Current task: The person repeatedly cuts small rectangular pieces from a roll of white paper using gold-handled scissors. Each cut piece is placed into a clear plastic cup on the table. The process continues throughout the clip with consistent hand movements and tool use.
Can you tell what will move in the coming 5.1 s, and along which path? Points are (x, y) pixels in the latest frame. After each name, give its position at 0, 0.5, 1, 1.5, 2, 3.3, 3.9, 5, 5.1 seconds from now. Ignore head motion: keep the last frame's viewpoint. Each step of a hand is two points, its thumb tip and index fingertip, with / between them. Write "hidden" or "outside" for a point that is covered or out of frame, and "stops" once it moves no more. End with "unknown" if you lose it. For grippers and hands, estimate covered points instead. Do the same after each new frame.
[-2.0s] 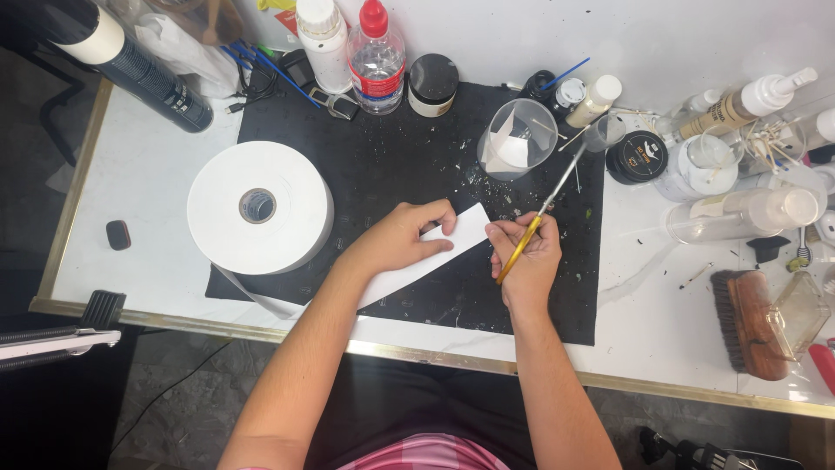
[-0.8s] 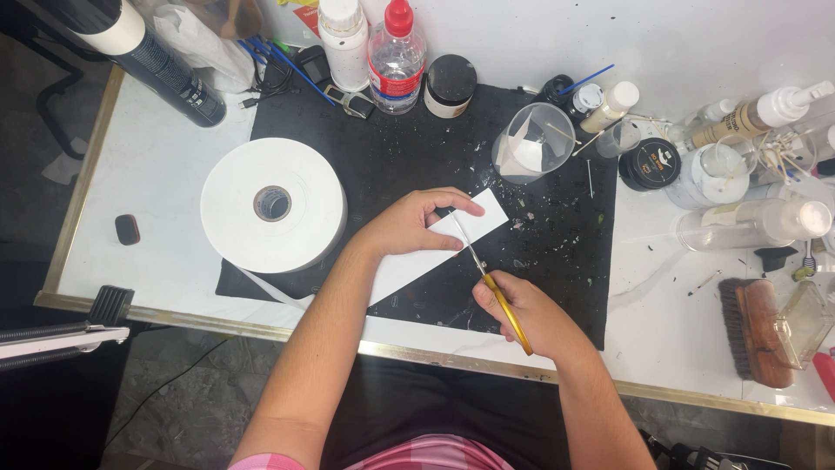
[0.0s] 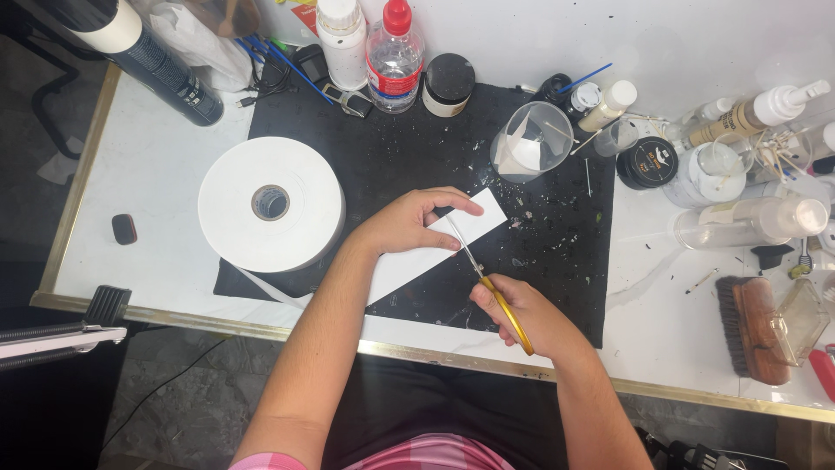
gold-handled scissors: (484, 278) (484, 279) (492, 282) (512, 308) (511, 306) (546, 294) (521, 293) (494, 279) (494, 278)
roll of white paper: (270, 202) (271, 203) (273, 202) (278, 206) (278, 206) (291, 193) (282, 191) stops
small white paper piece: hidden hidden (484, 207) (546, 121) (537, 156) (523, 162) stops
left hand: (457, 252)/(482, 215) (457, 252)/(481, 215) (461, 250)/(484, 205) (547, 139)/(537, 142) (542, 150)/(533, 146) (450, 220)/(446, 214) (475, 229)/(492, 214) (463, 249)/(492, 215) (463, 250)/(492, 214)
right hand: (473, 284)/(478, 308) (470, 286)/(487, 310) (472, 297)/(491, 310) (516, 316)/(508, 336) (512, 316)/(508, 334) (563, 305)/(521, 302) (520, 299)/(506, 314) (481, 285)/(482, 296) (481, 286)/(483, 298)

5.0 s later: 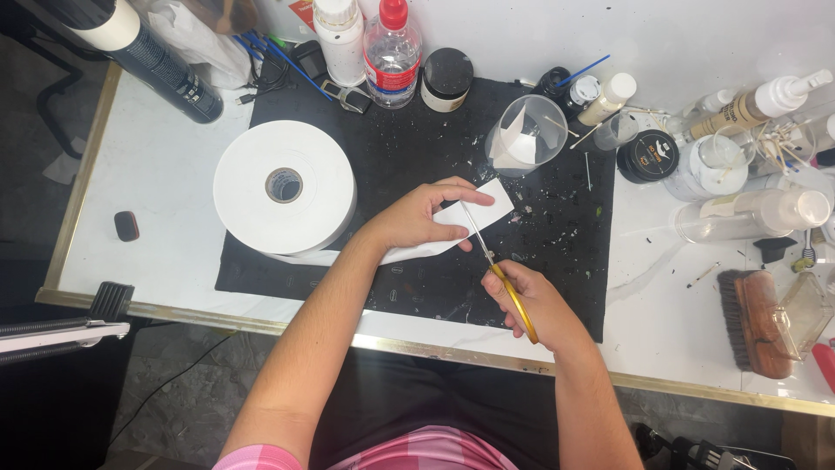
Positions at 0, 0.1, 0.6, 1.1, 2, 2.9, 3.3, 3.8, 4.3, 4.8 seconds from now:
gold-handled scissors: (496, 269) (496, 268) (494, 268) (494, 265) (512, 288) (546, 234) (578, 229) (517, 303) (493, 278) (491, 277)
roll of white paper: (283, 185) (283, 186) (283, 186) (284, 186) (281, 180) (285, 185) (295, 171) stops
small white paper piece: hidden hidden hidden (489, 207) (533, 144) (516, 143) stops
left hand: (465, 238)/(493, 204) (465, 239)/(493, 203) (464, 238)/(493, 203) (465, 240)/(495, 202) (529, 142)/(536, 128) (455, 239)/(456, 196) (459, 245)/(458, 222) (449, 228)/(469, 205) (453, 241)/(473, 206) (452, 243)/(475, 202)
right hand: (483, 275)/(484, 287) (482, 275)/(485, 289) (478, 273)/(489, 288) (471, 275)/(486, 286) (502, 303)/(510, 313) (497, 225)/(527, 225) (529, 221)/(556, 220) (522, 301)/(499, 318) (478, 281)/(474, 295) (473, 278)/(482, 302)

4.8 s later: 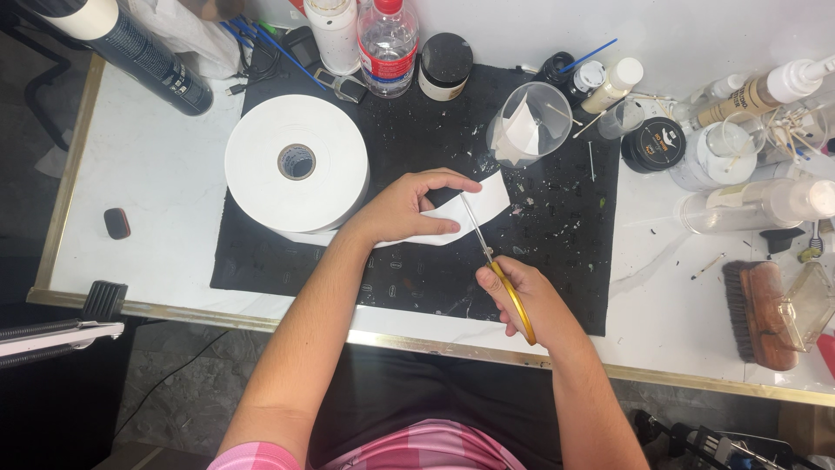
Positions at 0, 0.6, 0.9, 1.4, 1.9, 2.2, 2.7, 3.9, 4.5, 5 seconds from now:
gold-handled scissors: (494, 266) (493, 265) (493, 265) (511, 290) (512, 291) (517, 292) (516, 294) (426, 276) (403, 303) (375, 332)
roll of white paper: (296, 162) (296, 162) (296, 163) (294, 160) (296, 156) (296, 156) (296, 156) (281, 150) (229, 181) (190, 210)
small white paper piece: hidden hidden (490, 198) (505, 180) (542, 121) (530, 123) hidden (511, 116) stops
left hand: (455, 233)/(478, 190) (453, 236)/(480, 192) (453, 237)/(479, 190) (465, 214)/(489, 175) (532, 125)/(518, 125) (532, 133)/(517, 133) (538, 132)/(516, 129) (298, 238)/(281, 170) (267, 248)/(239, 183) (270, 190)/(210, 187)
right hand: (476, 268)/(485, 292) (472, 265)/(489, 291) (468, 272)/(490, 293) (501, 299)/(506, 315) (503, 308)/(510, 317) (504, 311)/(509, 315) (502, 313)/(507, 316) (387, 299)/(417, 284) (362, 334)/(402, 302) (370, 329)/(370, 305)

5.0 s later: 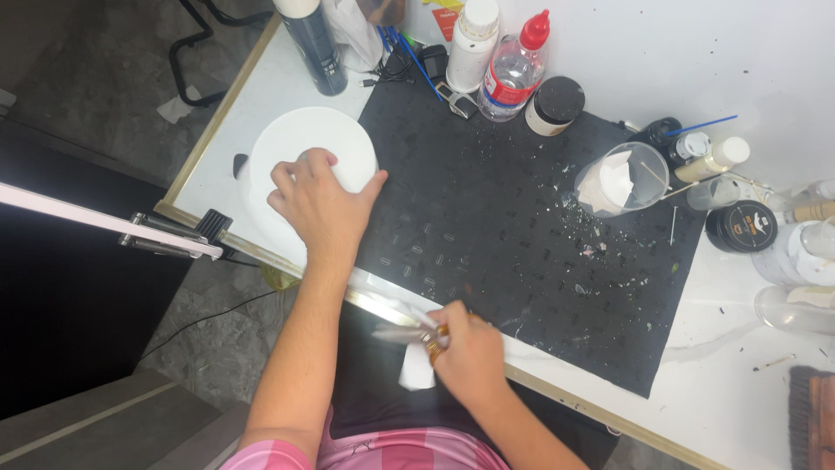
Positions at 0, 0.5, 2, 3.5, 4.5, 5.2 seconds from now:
gold-handled scissors: (432, 337) (551, 251) (604, 266) (574, 312) (561, 292) (584, 274)
left hand: (382, 180)/(336, 162) (375, 194)/(325, 171) (537, 267)/(551, 260) (535, 256)/(562, 226) stops
right hand: (426, 332)/(437, 309) (509, 277)/(541, 258) (566, 265)/(594, 264) (554, 324)/(564, 320) (539, 298)/(553, 313) (546, 271)/(561, 273)

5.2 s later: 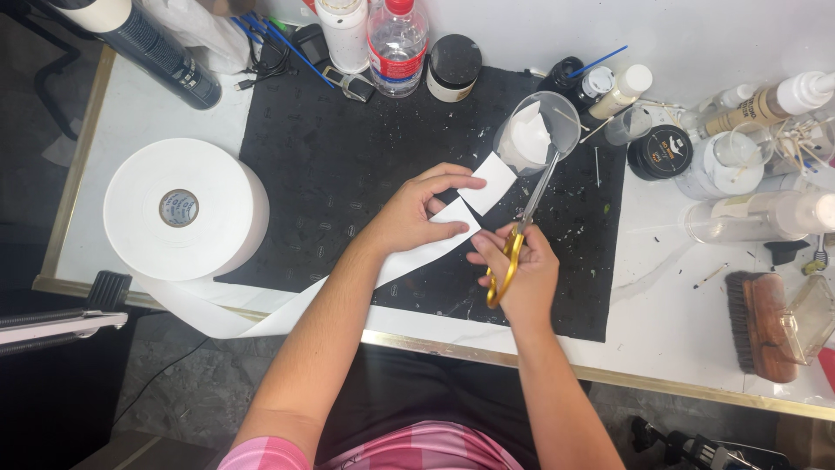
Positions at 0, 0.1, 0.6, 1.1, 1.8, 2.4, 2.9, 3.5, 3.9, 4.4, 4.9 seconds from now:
gold-handled scissors: (519, 232) (515, 225) (545, 199) (550, 205) (496, 286) (479, 268) (478, 265) (490, 275) (504, 227) (519, 246) (520, 247)
roll of white paper: (180, 209) (181, 210) (185, 208) (180, 213) (186, 209) (184, 209) (184, 211) (184, 211) (187, 208) (190, 210) (204, 208)
small white paper piece: (488, 183) (485, 188) (386, 194) (424, 209) (422, 202) (424, 208) (424, 209) (426, 208) (429, 202) (497, 131) hidden
small white paper piece: hidden hidden hidden hidden hidden hidden hidden (475, 187) (471, 196) (533, 129) (541, 136)
left hand: (464, 232)/(483, 185) (465, 231)/(483, 186) (402, 201)/(396, 190) (450, 232)/(453, 216) (446, 227)/(466, 198) (446, 238)/(470, 195) (446, 242)/(470, 196) (448, 241)/(469, 185) (454, 216)/(462, 192) (514, 137)/(508, 127) (601, 98)/(567, 83)
right hand: (481, 240)/(497, 237) (476, 229)/(496, 228) (502, 204)/(526, 201) (512, 210)/(530, 204) (487, 301)/(485, 304) (464, 276)/(474, 292) (461, 271)/(475, 288) (468, 292)/(481, 295) (464, 230)/(480, 231) (468, 247)/(495, 241) (469, 248)/(495, 242)

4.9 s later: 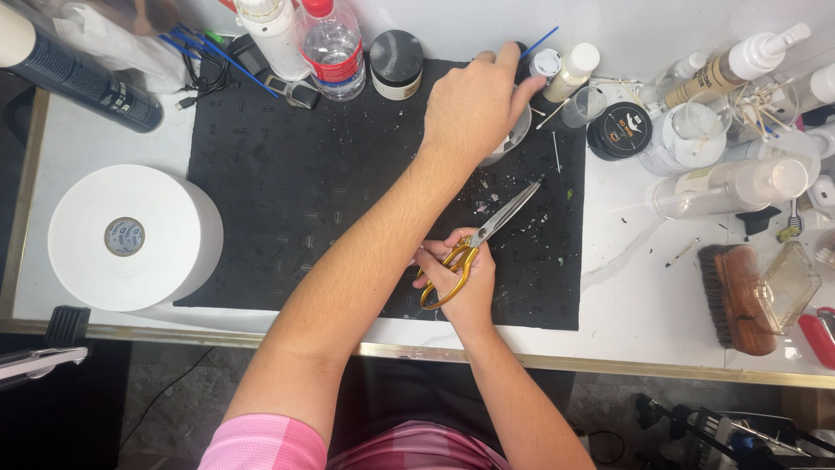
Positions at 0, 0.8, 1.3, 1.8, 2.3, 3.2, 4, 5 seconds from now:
gold-handled scissors: (471, 244) (471, 245) (487, 242) (549, 233) (531, 284) (460, 279) (477, 287) (510, 244)
roll of white paper: (127, 236) (129, 233) (106, 243) (148, 249) (162, 240) (154, 247) (152, 248) (158, 243)
small white paper piece: (485, 127) (502, 135) (481, 120) stops
small white paper piece: hidden hidden hidden hidden hidden hidden (455, 203) (474, 192)
left hand: (537, 83)/(502, 70) (486, 113)/(485, 111) (371, 275)/(358, 238) (374, 273)/(369, 246) (442, 243)/(456, 219) (431, 246)/(453, 204) (432, 247)/(453, 200) (454, 232)/(471, 190)
right hand: (420, 249)/(446, 242) (419, 250)/(445, 242) (433, 243)/(463, 234) (491, 233)/(523, 224) (525, 295)/(508, 276) (443, 282)/(450, 300) (464, 295)/(464, 304) (455, 239)/(488, 234)

